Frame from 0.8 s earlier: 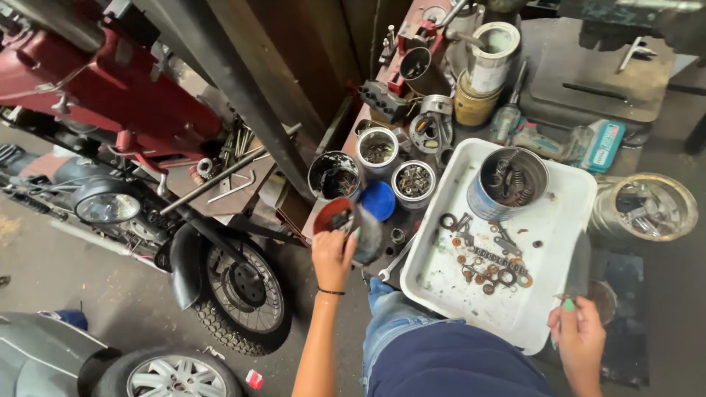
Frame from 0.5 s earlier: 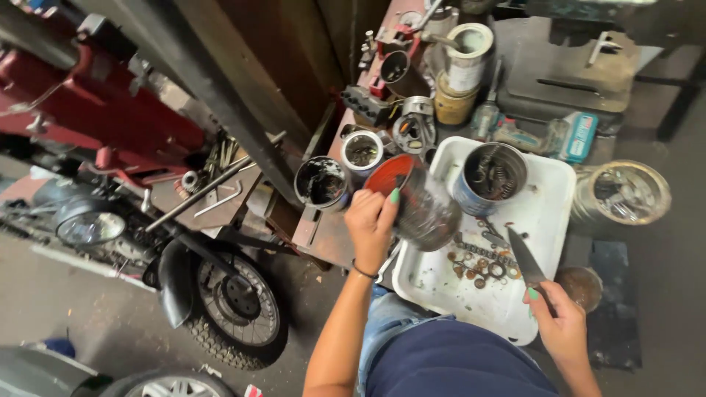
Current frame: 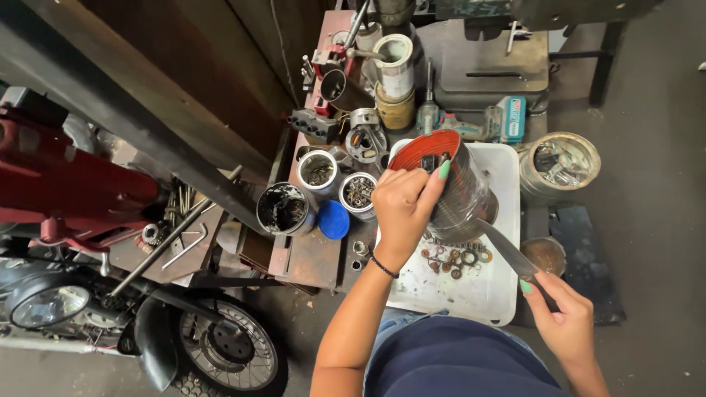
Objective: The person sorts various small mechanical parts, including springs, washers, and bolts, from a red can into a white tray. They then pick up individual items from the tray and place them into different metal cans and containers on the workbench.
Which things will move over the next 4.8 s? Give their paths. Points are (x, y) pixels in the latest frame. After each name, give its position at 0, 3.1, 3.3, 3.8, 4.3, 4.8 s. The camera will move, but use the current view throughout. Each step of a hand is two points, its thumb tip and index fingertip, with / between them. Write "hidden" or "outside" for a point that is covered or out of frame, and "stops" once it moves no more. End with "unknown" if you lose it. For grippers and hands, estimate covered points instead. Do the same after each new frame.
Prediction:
ribbed tin can with red interior: (450, 185) (476, 266) (470, 260) (458, 240) (455, 218) (461, 221)
knife with dark handle: (527, 270) (600, 224) (592, 223) (584, 223) (579, 227) (635, 230)
left hand: (443, 170)/(417, 204) (490, 198)/(446, 230) (483, 193)/(440, 224) (452, 165)/(414, 210) (426, 150)/(402, 205) (458, 144)/(417, 193)
right hand: (530, 288)/(534, 272) (621, 230)/(637, 190) (613, 234)/(625, 192) (596, 235)/(606, 237) (577, 241)/(577, 249) (628, 218)/(631, 211)

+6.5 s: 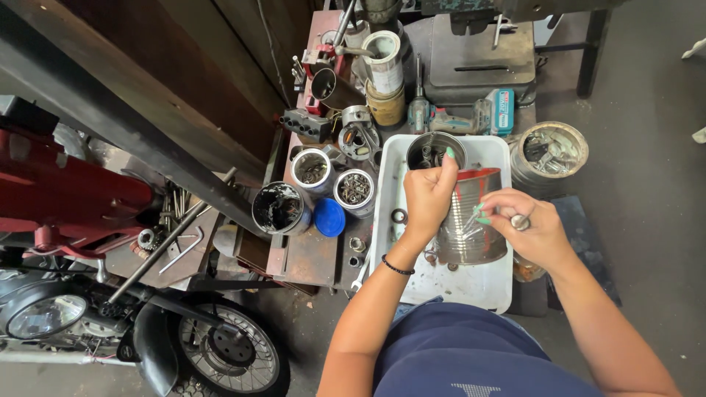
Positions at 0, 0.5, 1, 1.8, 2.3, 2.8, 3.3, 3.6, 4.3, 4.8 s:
ribbed tin can with red interior: (470, 217) (459, 212) (457, 220) (456, 237) (453, 236) (455, 243) (460, 239) (462, 237) (464, 246) (465, 247)
knife with dark handle: (518, 222) (552, 200) (549, 182) (536, 194) (538, 202) (534, 217) (540, 221) (535, 213) (540, 224) (542, 222)
left hand: (450, 157)/(439, 203) (454, 154)/(420, 185) (463, 162)/(430, 193) (484, 184)/(453, 216) (480, 184)/(453, 220) (486, 194)/(458, 227) (479, 190)/(456, 224) (486, 189)/(461, 220) (504, 205)/(465, 222) (504, 201)/(464, 212)
right hand: (482, 213)/(481, 208) (563, 230)/(583, 188) (551, 193)/(595, 162) (525, 216)/(563, 187) (522, 225)/(570, 205) (518, 239)/(563, 217) (521, 240)/(570, 229) (517, 238)/(557, 205) (514, 258)/(567, 222) (512, 256)/(568, 216)

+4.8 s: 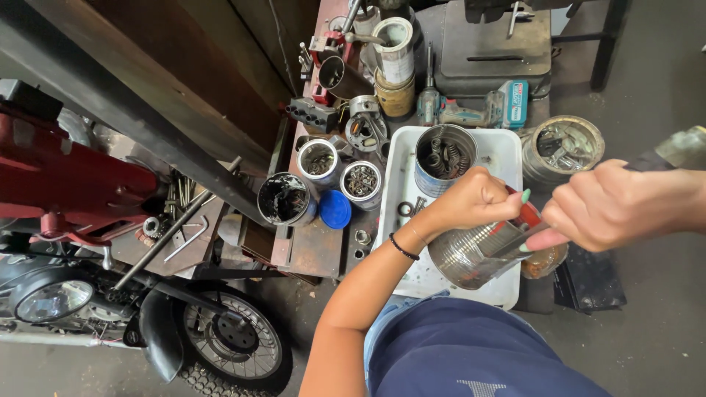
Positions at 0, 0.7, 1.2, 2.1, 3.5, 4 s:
ribbed tin can with red interior: (480, 244) (477, 216) (488, 224) (421, 235) (426, 259) (427, 258)
knife with dark handle: (563, 221) (570, 193) (548, 219) (454, 235) hidden hidden
left hand: (523, 198)/(480, 208) (497, 168)/(461, 199) (521, 199)/(487, 224) (440, 239)/(435, 254) (437, 280)/(428, 235) (438, 280)/(428, 235)
right hand: (529, 255)/(590, 215) (609, 198)/(602, 162) (561, 218)/(590, 193) (464, 223)/(463, 223) (447, 237)/(446, 240) (445, 239)/(447, 248)

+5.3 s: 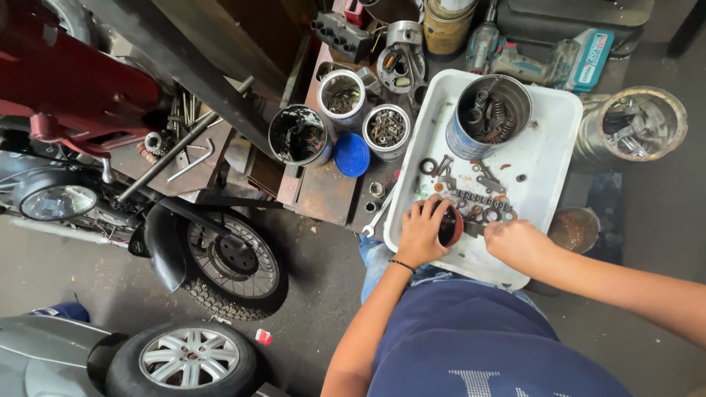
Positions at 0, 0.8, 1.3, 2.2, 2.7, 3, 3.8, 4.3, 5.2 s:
knife with dark handle: (483, 229) (484, 234) (484, 237) (475, 208) hidden hidden (486, 209) (484, 223) (481, 251)
right hand: (507, 230)/(504, 237) (478, 226)/(477, 234) (508, 243)/(501, 236) (467, 199)/(470, 226) (460, 197)/(464, 220) (472, 202)/(478, 224) (480, 202)/(492, 224) (449, 224)/(456, 242) (469, 253)/(474, 248)

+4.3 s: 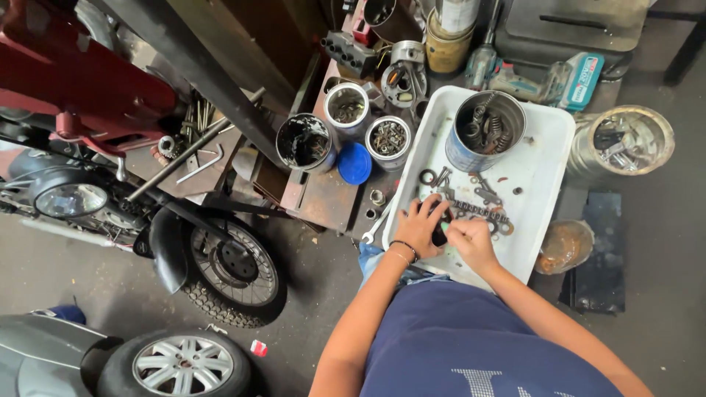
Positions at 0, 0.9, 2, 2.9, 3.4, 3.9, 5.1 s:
ribbed tin can with red interior: (434, 228) (441, 227) (448, 222) (441, 222) (445, 226) (445, 224) (432, 222)
knife with dark handle: (480, 228) (476, 254) (489, 260) (484, 252) (491, 226) (478, 237) (486, 246)
left hand: (436, 251)/(448, 204) (441, 252)/(453, 205) (452, 244)/(457, 199) (443, 241)/(449, 194) (451, 250)/(453, 203) (450, 248)/(452, 201) (427, 241)/(441, 194)
right hand: (447, 228)/(453, 246) (465, 256)/(470, 251) (494, 283)/(494, 257) (505, 286)/(499, 258) (490, 227)/(492, 238) (471, 240)/(478, 244) (519, 282)/(507, 258)

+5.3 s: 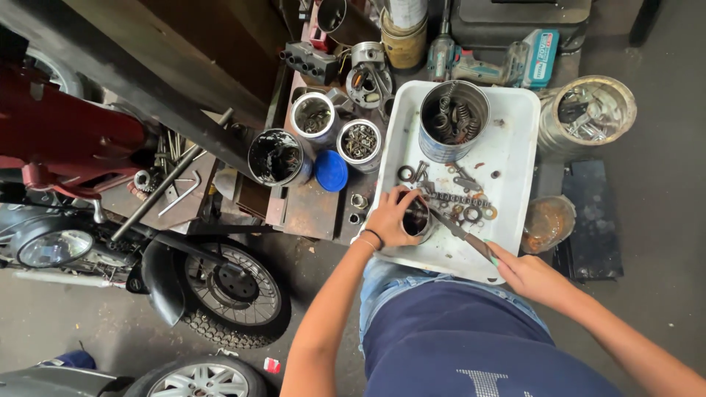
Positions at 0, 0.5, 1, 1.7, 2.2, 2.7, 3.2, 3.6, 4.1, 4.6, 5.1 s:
knife with dark handle: (467, 237) (476, 232) (450, 211) (454, 226) (460, 230) (466, 232) (470, 225) (463, 232) (444, 238) (503, 235) (571, 215)
left hand: (416, 240)/(419, 190) (425, 242)/(420, 195) (428, 242)/(423, 195) (433, 242)/(425, 196) (428, 241)/(429, 201) (425, 241)/(427, 201) (420, 242)/(424, 204) (423, 246)/(427, 208) (423, 246)/(425, 207) (422, 252)/(428, 213) (406, 255)/(434, 228)
right hand: (501, 267)/(488, 246) (480, 238)/(479, 237) (451, 211)/(462, 224) (459, 244)/(462, 242) (486, 253)/(469, 227) (491, 249)/(473, 227) (492, 240)/(479, 222) (477, 250)/(475, 241) (455, 254)/(456, 238) (521, 246)/(516, 234) (575, 238)/(585, 235)

